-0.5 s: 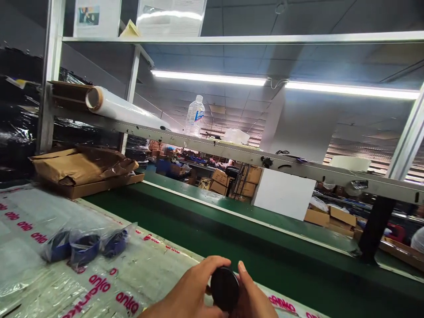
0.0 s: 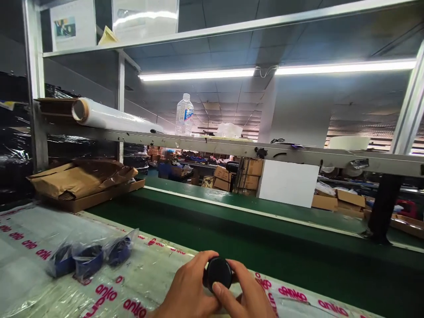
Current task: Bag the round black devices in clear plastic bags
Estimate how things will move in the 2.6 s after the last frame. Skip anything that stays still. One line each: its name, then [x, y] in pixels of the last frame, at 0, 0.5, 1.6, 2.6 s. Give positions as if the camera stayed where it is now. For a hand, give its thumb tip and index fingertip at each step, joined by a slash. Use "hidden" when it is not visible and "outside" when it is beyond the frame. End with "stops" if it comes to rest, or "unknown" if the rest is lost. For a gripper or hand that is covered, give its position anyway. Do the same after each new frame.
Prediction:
round black and blue device: [218, 274] [214, 275] [217, 285] [214, 294]
left hand: [218, 298]/[219, 260] [196, 300]/[203, 259] [191, 296]/[188, 294] [196, 287]/[189, 295]
right hand: [218, 282]/[219, 264] [212, 282]/[213, 263] [216, 296]/[216, 267] [199, 287]/[198, 296]

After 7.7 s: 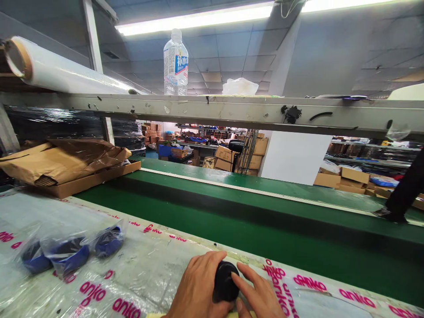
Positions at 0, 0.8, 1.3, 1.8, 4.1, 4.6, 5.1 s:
round black and blue device: [225, 282] [228, 285] [230, 284] [230, 281] [221, 271] stops

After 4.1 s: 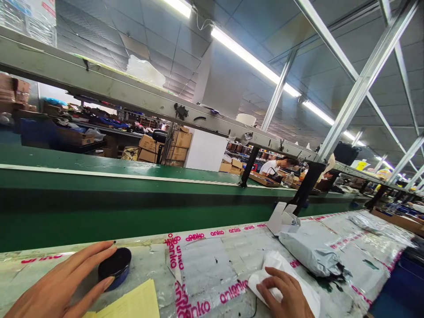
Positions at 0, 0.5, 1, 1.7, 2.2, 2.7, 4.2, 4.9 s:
round black and blue device: [115, 268] [115, 268] [115, 268] [115, 268] [115, 268] [115, 268] [121, 267] [120, 253]
clear plastic bag: [275, 269] [276, 273] [269, 274] [118, 269] [114, 243] [117, 235] [118, 262] [121, 250]
right hand: [262, 284]/[262, 289] [279, 278]/[274, 280] [270, 253]/[263, 256] [101, 262]/[116, 264] [148, 237]/[130, 237] [140, 228]/[132, 232] [138, 273]/[128, 281] [140, 234]/[141, 237]

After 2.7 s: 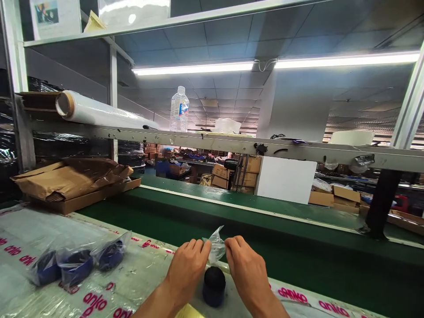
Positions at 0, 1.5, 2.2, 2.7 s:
round black and blue device: [214, 286] [217, 279] [219, 264] [218, 272]
clear plastic bag: [215, 246] [215, 273] [219, 261] [219, 269]
left hand: [195, 251]/[208, 247] [205, 293]/[205, 294] [207, 252]/[206, 249] [203, 256]/[209, 253]
right hand: [232, 247]/[226, 249] [231, 295]/[223, 298] [233, 253]/[234, 256] [238, 255]/[233, 256]

